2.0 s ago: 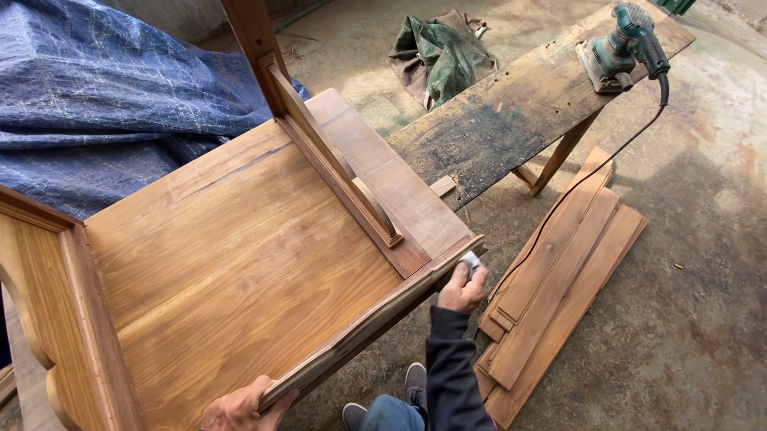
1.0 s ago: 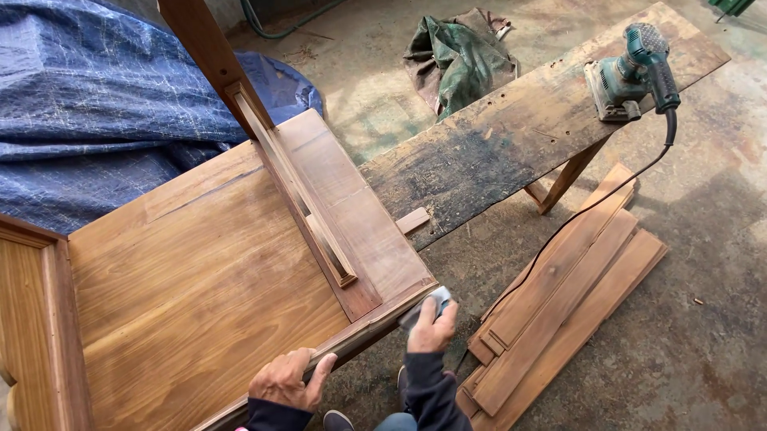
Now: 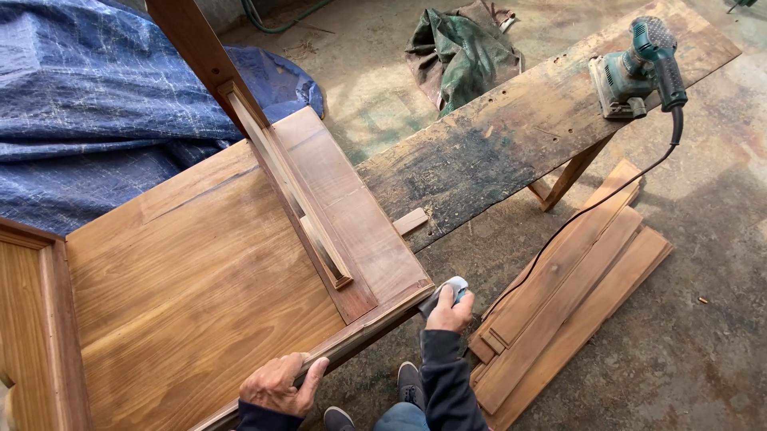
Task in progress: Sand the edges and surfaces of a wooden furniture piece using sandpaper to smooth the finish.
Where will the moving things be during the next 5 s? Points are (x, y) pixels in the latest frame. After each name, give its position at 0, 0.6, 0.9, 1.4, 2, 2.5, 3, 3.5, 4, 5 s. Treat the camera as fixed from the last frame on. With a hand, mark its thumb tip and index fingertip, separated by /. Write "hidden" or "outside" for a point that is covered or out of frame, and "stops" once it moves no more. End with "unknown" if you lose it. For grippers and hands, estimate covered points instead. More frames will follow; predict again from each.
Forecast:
folded gray sandpaper sheet: (447, 293) (434, 299) (418, 308) (440, 298) (404, 304) (422, 305) (410, 309) (433, 303) (374, 319) (321, 352)
left hand: (322, 361)/(304, 366) (321, 360)/(303, 365) (322, 361)/(301, 367) (319, 361)/(301, 366) (321, 365)/(298, 376) (324, 367)/(298, 381) (321, 367)/(295, 381) (320, 367)/(295, 382) (328, 369)/(298, 382) (289, 396)/(274, 386)
right hand: (438, 290)/(440, 289) (433, 292)/(437, 290) (427, 298)/(429, 296) (437, 291)/(443, 292) (403, 324)/(393, 313) (410, 326)/(403, 315) (412, 319)/(405, 310) (432, 304)/(431, 298) (390, 326)/(383, 316) (334, 375)/(310, 364)

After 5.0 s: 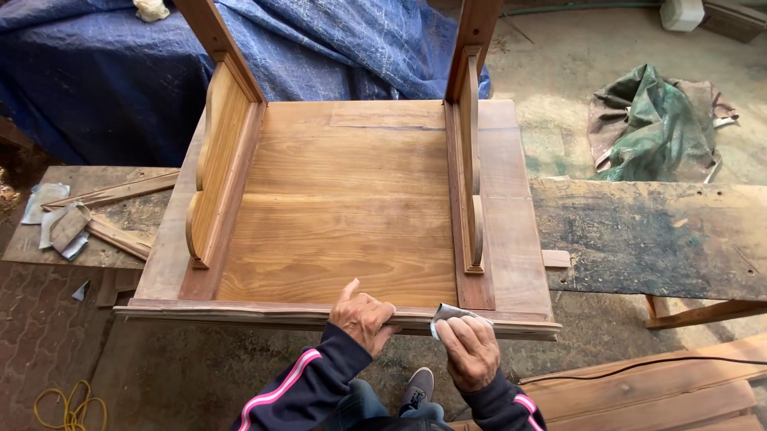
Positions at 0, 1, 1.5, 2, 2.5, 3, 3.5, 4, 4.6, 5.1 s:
folded gray sandpaper sheet: (455, 317) (399, 316) (441, 309) (458, 319) (433, 311) (503, 319) (510, 324) (566, 335) (349, 315) (346, 296)
left hand: (393, 331)/(388, 315) (336, 323)/(308, 312) (334, 322)/(309, 307) (337, 323)/(311, 306) (335, 324)/(311, 307) (333, 323)/(309, 308) (329, 321)/(306, 304) (333, 322)/(309, 305) (229, 331)/(240, 279) (228, 316)/(232, 298)
right hand: (452, 343)/(445, 321) (392, 340)/(380, 320) (432, 328)/(425, 311) (451, 333)/(446, 317) (430, 326)/(424, 311) (498, 334)/(494, 320) (513, 332)/(510, 320) (569, 342)/(571, 337) (344, 328)/(341, 315) (336, 312)/(333, 298)

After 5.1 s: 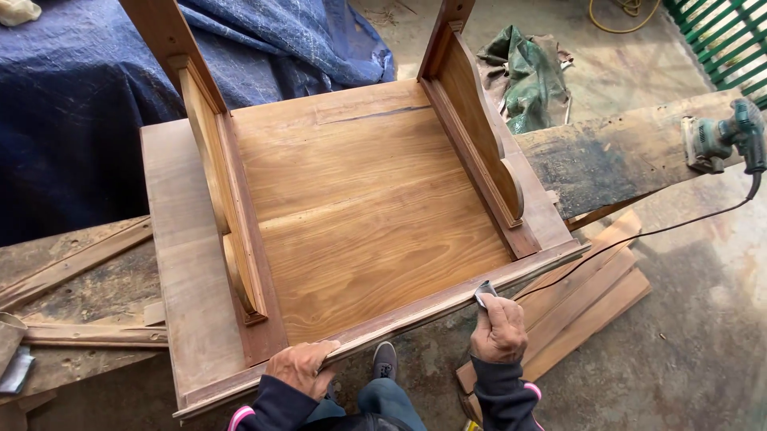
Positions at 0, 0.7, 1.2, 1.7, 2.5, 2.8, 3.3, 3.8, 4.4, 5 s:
folded gray sandpaper sheet: (485, 293) (436, 325) (431, 321) (476, 302) (526, 281) (488, 295) (408, 335) (405, 330) (429, 341) (321, 308)
left hand: (343, 368)/(336, 347) (345, 363)/(339, 341) (348, 361)/(339, 342) (350, 360)/(341, 342) (345, 357)/(339, 334) (347, 363)/(337, 345) (333, 367)/(327, 344) (330, 369)/(314, 363) (351, 381)/(335, 341) (311, 314)/(307, 297)
right hand: (477, 312)/(475, 300) (415, 344)/(408, 327) (416, 342)/(410, 325) (484, 311)/(480, 302) (516, 288)/(515, 281) (480, 306)/(480, 296) (401, 343)/(398, 331) (399, 345)/(389, 331) (437, 323)/(427, 311) (334, 294)/(330, 287)

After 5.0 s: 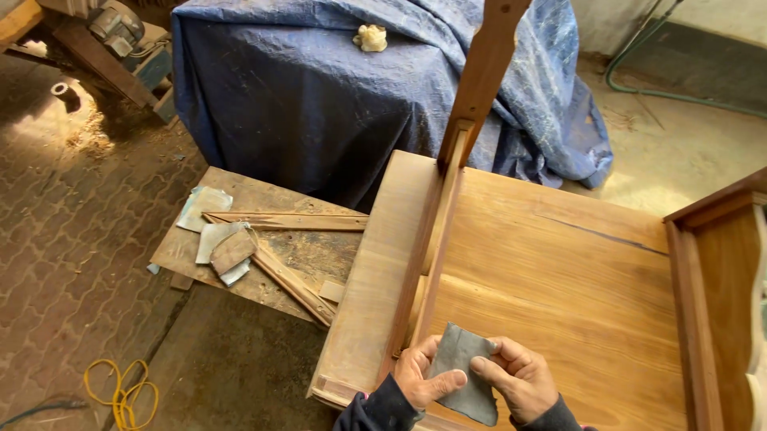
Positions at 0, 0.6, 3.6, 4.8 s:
folded gray sandpaper sheet: (464, 372) (349, 330) (452, 169) (445, 161)
left hand: (461, 377)/(458, 354) (340, 349)/(361, 338) (454, 178)/(452, 162) (442, 180)/(451, 170)
right hand: (477, 364)/(475, 354) (362, 343)/(372, 333) (437, 299)/(449, 292) (431, 269)/(438, 266)

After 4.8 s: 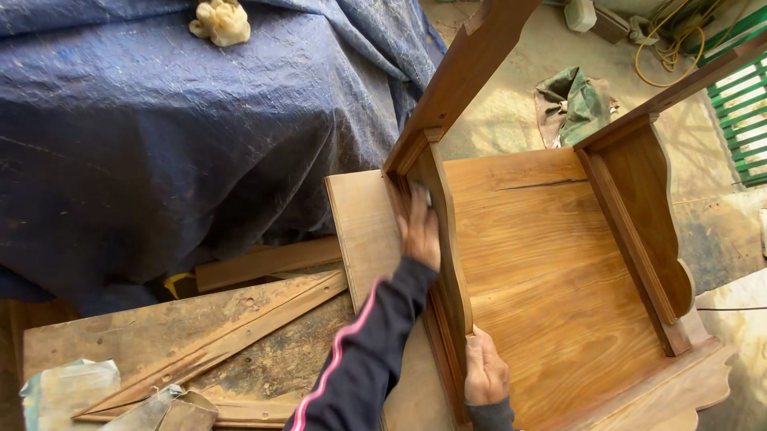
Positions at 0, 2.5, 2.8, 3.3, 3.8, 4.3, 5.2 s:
folded gray sandpaper sheet: (421, 195) (434, 210) (447, 190) (452, 217) (464, 290) (453, 279) (453, 271)
left hand: (430, 222)/(427, 203) (439, 225)/(431, 198) (435, 213)/(446, 187) (430, 241)/(455, 226) (439, 308)/(470, 296) (439, 274)/(457, 265) (430, 260)/(451, 254)
right hand: (475, 339)/(468, 324) (476, 352)/(472, 340) (479, 339)/(475, 326) (466, 343)/(464, 333) (454, 367)/(469, 345) (455, 369)/(470, 346) (451, 360)/(466, 335)

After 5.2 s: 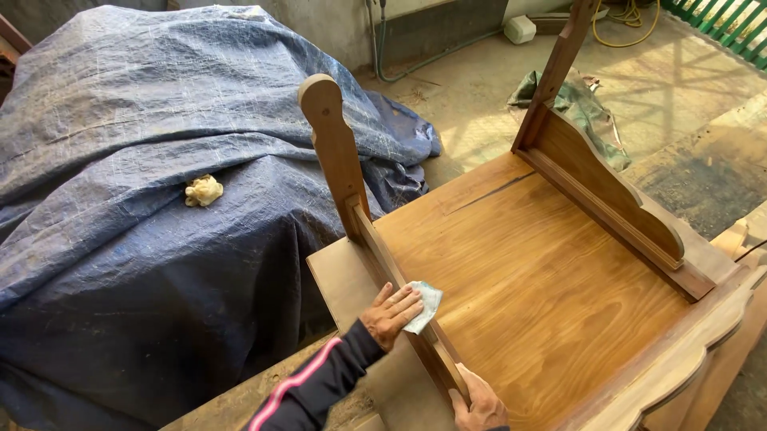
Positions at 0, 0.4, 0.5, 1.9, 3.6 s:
folded gray sandpaper sheet: (421, 305) (373, 241) (377, 279) (438, 348) (368, 307)
left hand: (397, 301)/(412, 290) (356, 258)/(367, 236) (353, 278)/(368, 258) (432, 360)/(444, 343) (360, 306)/(372, 306)

